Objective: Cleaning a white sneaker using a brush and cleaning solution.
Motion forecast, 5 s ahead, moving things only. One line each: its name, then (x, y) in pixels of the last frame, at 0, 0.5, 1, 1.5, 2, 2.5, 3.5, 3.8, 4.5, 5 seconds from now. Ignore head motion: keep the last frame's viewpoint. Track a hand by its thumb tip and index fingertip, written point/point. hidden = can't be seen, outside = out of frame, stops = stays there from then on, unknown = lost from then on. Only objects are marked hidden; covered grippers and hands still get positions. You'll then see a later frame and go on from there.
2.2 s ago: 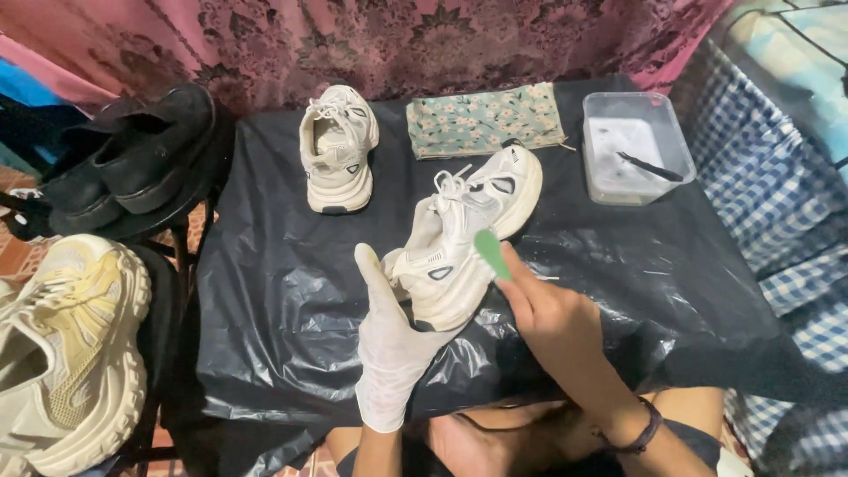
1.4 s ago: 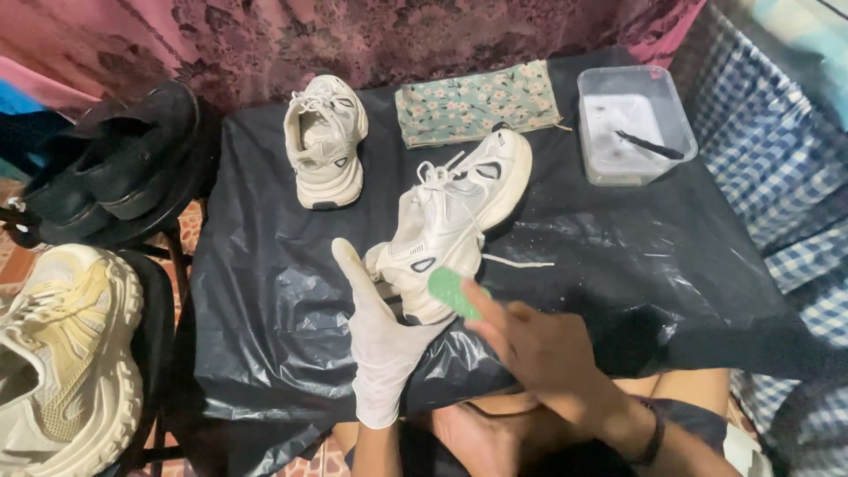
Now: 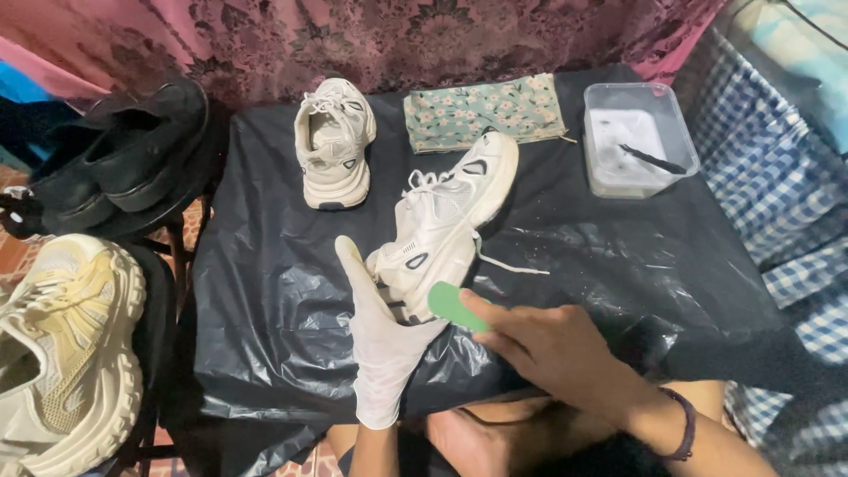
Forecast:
green scrub brush: (473, 317) (473, 294) (475, 282) (477, 288) (486, 281) (487, 284) (482, 288) (474, 295) (501, 267) (508, 254)
left hand: (453, 312)/(335, 246) (456, 310)/(336, 245) (459, 310)/(341, 248) (460, 312)/(343, 249) (460, 314)/(346, 248) stops
right hand: (484, 338)/(467, 295) (473, 321)/(471, 272) (475, 303)/(477, 258) (479, 310)/(480, 265) (489, 297)/(490, 261) (489, 312)/(491, 266) (488, 315)/(488, 268) (485, 318)/(479, 274) (501, 281)/(503, 241) (506, 272)/(512, 236)

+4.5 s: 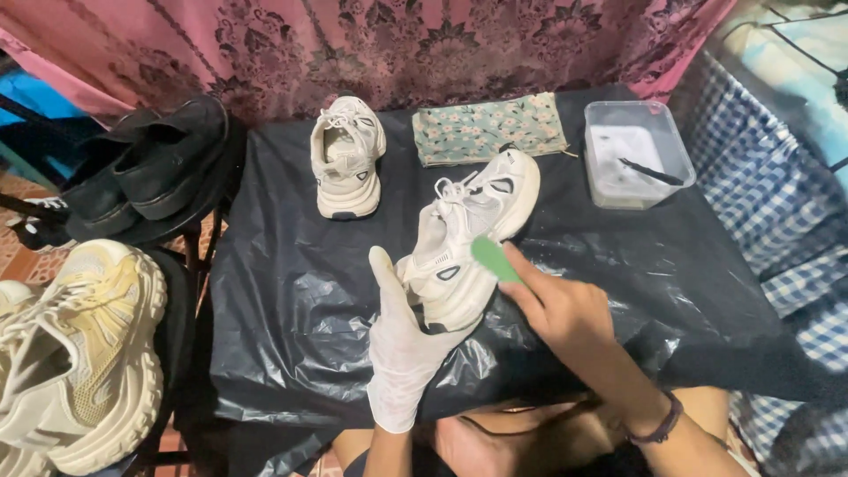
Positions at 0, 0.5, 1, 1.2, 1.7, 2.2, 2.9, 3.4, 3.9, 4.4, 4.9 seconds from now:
green scrub brush: (509, 274) (516, 262) (505, 268) (507, 265) (514, 256) (511, 267) (514, 269) (499, 288) (503, 294) (500, 296) (479, 328)
right hand: (510, 287)/(511, 250) (514, 279)/(519, 245) (505, 285)/(507, 244) (506, 282)/(509, 242) (513, 265)/(511, 231) (507, 286)/(516, 246) (513, 287)/(518, 250) (495, 304)/(507, 266) (500, 308)/(512, 269) (499, 313)/(506, 273) (476, 347)/(482, 305)

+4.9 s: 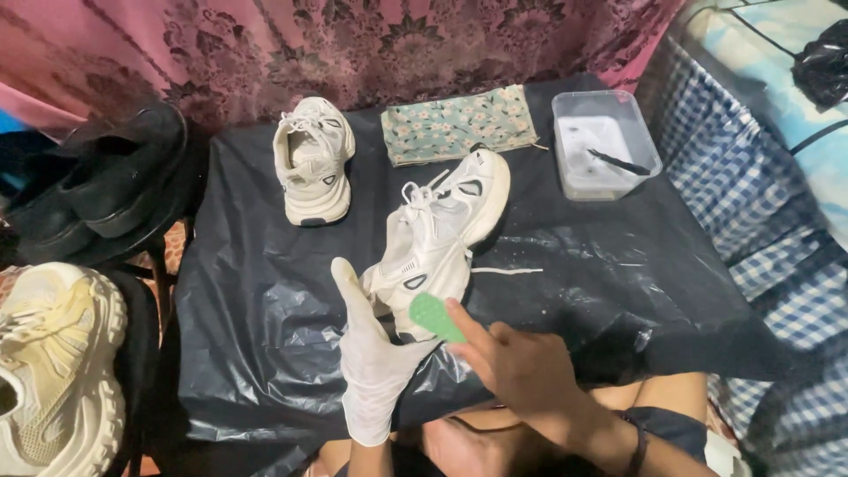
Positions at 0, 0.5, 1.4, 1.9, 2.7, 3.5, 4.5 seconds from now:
green scrub brush: (453, 331) (445, 344) (457, 324) (479, 274) (461, 332) (607, 168) (584, 107)
left hand: (446, 333)/(331, 270) (441, 329)/(329, 271) (446, 332)/(335, 268) (450, 327)/(335, 266) (446, 332)/(328, 270) (447, 328)/(324, 276) (437, 311)/(322, 270)
right hand: (452, 350)/(454, 309) (444, 364)/(448, 322) (458, 346)/(463, 302) (475, 292)/(484, 261) (458, 348)/(464, 309) (640, 164)/(634, 172) (570, 116)/(575, 104)

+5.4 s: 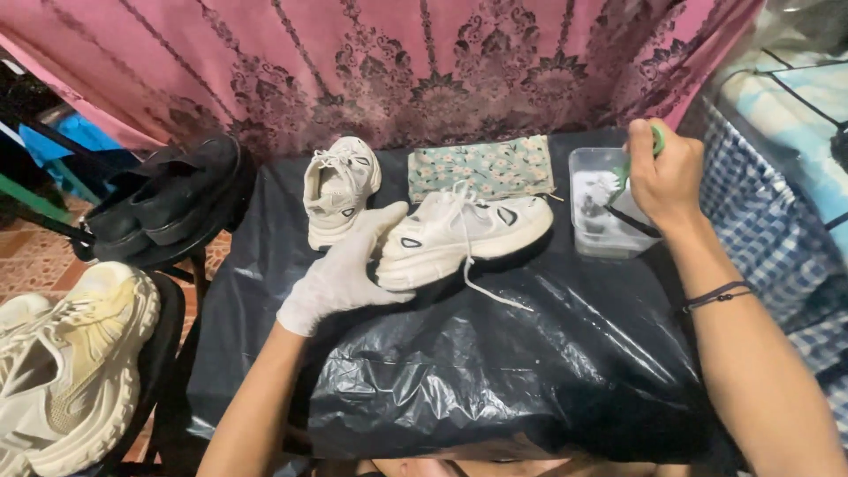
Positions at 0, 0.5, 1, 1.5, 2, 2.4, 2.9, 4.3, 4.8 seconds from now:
white sneaker: (460, 238) (463, 252) (460, 246) (464, 246) (462, 245) (458, 246) (443, 242) (459, 243) (466, 274)
green scrub brush: (636, 163) (639, 172) (657, 166) (663, 169) (668, 165) (670, 156) (470, 283) (419, 322) (501, 360)
left hand: (410, 299)/(402, 208) (416, 311)/(410, 228) (416, 308)/(399, 223) (416, 309)/(397, 224) (418, 307)/(395, 225) (422, 304)/(401, 225) (441, 308)/(408, 220) (423, 307)/(404, 236) (447, 333)/(420, 287)
right hand: (641, 122)/(630, 152) (663, 115)/(649, 154) (718, 112)/(676, 144) (709, 107)/(681, 149) (726, 103)/(687, 147) (745, 105)/(709, 140) (462, 286)/(476, 291) (366, 388)/(407, 374) (517, 345)/(495, 325)

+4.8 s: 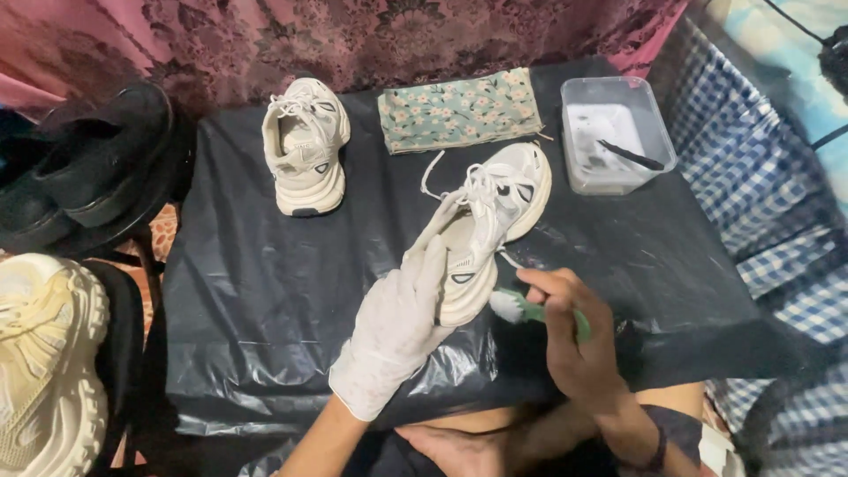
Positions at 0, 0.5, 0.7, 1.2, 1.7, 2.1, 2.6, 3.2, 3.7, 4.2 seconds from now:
white sneaker: (485, 225) (452, 227) (452, 227) (455, 228) (455, 228) (463, 229) (458, 230) (454, 225) stops
green scrub brush: (535, 313) (519, 309) (504, 305) (471, 306) (476, 283) (466, 305) (478, 284) (483, 272) (462, 301) (465, 293)
left hand: (465, 291)/(438, 245) (456, 312)/(372, 241) (458, 313)/(372, 241) (460, 316)/(378, 241) (462, 321)/(381, 237) (464, 322)/(384, 237) (468, 319)/(390, 237) (464, 321)/(380, 230) (458, 320)/(378, 232) (457, 316)/(380, 238)
right hand: (556, 296)/(520, 277) (529, 342)/(522, 310) (520, 339)/(505, 307) (482, 328)/(479, 321) (491, 300)/(471, 267) (483, 311)/(450, 282) (477, 303)/(473, 263) (480, 283)/(478, 249) (461, 316)/(441, 286) (468, 305)/(462, 266)

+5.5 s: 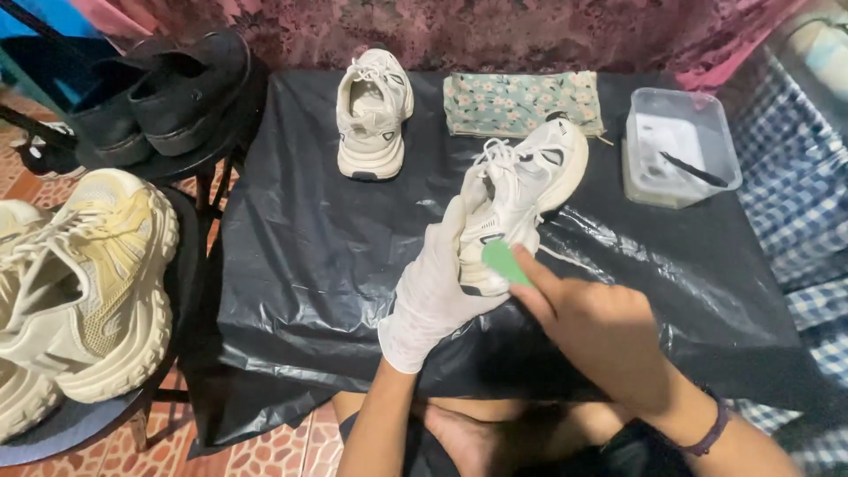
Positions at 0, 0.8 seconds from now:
green scrub brush: (518, 274) (532, 258)
right hand: (515, 289)/(521, 244) (532, 266)/(539, 230)

